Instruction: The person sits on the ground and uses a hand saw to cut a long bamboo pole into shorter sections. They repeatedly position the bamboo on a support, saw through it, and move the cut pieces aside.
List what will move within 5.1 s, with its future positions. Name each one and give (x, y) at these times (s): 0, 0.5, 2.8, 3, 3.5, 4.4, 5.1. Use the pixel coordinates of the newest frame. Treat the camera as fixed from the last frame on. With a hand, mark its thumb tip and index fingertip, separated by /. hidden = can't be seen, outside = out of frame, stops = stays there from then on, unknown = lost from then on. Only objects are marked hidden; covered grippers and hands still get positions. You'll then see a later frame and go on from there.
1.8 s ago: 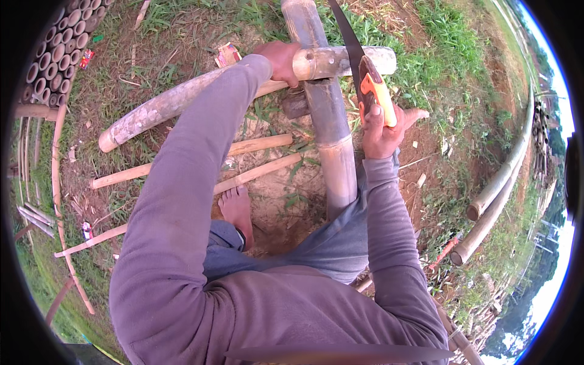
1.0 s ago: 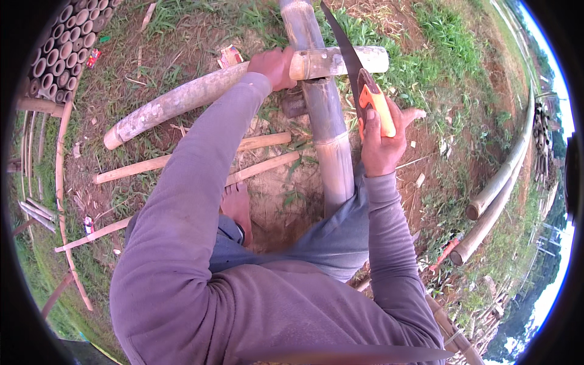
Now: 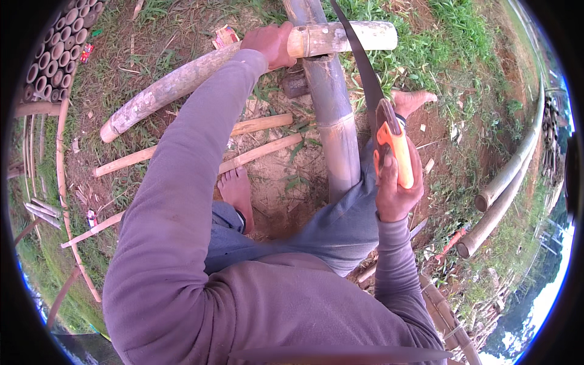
hand saw with orange handle: (380, 108) (382, 114) (373, 126) (364, 39) (359, 36) (363, 57) (365, 84)
long pale bamboo pole: (224, 59) (224, 58) (230, 57) (240, 51) (238, 53) (238, 53) (227, 56)
right hand: (387, 145)/(404, 128) (391, 151)/(404, 133) (373, 152)/(380, 147) (366, 62)/(374, 67) (362, 61)/(371, 68) (363, 86)/(372, 89) (369, 121)/(376, 118)

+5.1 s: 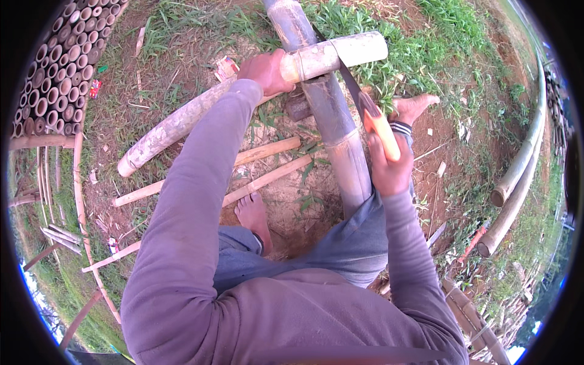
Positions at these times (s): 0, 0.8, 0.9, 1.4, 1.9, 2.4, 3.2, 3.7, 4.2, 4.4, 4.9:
hand saw with orange handle: (363, 100) (361, 83) (352, 60) (359, 77) (366, 93) (374, 116) (363, 129) (359, 115) (360, 132) stops
long pale bamboo pole: (230, 88) (225, 89) (217, 92) (233, 87) (232, 92) (228, 93) (141, 103) (64, 255) (70, 176) (150, 143) (344, 243)
left hand: (289, 86)/(278, 59) (296, 88)/(285, 61) (295, 88)/(284, 60) (288, 85)/(283, 60) (286, 87)/(286, 68) (281, 84)/(282, 65) (167, 82)/(154, 14) unknown
right hand: (371, 137)/(378, 132) (357, 111)/(368, 111) (347, 84)/(359, 87) (352, 111)/(361, 111) (354, 128)/(363, 128) (358, 146)/(367, 139) (354, 158)/(373, 143) (347, 158)/(362, 143) (169, 289)/(128, 293) (190, 306)/(140, 330) (339, 307)/(387, 286)

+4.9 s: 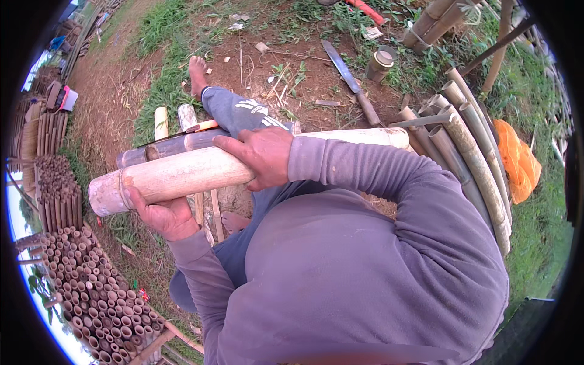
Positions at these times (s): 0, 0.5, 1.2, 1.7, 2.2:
long pale bamboo pole: (242, 162) (300, 51) (510, 152) (485, 154) (497, 170)
left hand: (125, 191)/(132, 168) (99, 163)/(112, 147) (109, 188)/(108, 190) (120, 212)/(115, 210) (50, 233)/(40, 228)
right hand: (257, 187)/(219, 142) (310, 87)/(277, 6) (516, 173)/(519, 146) (468, 138)/(483, 138) (512, 35)/(519, 25)

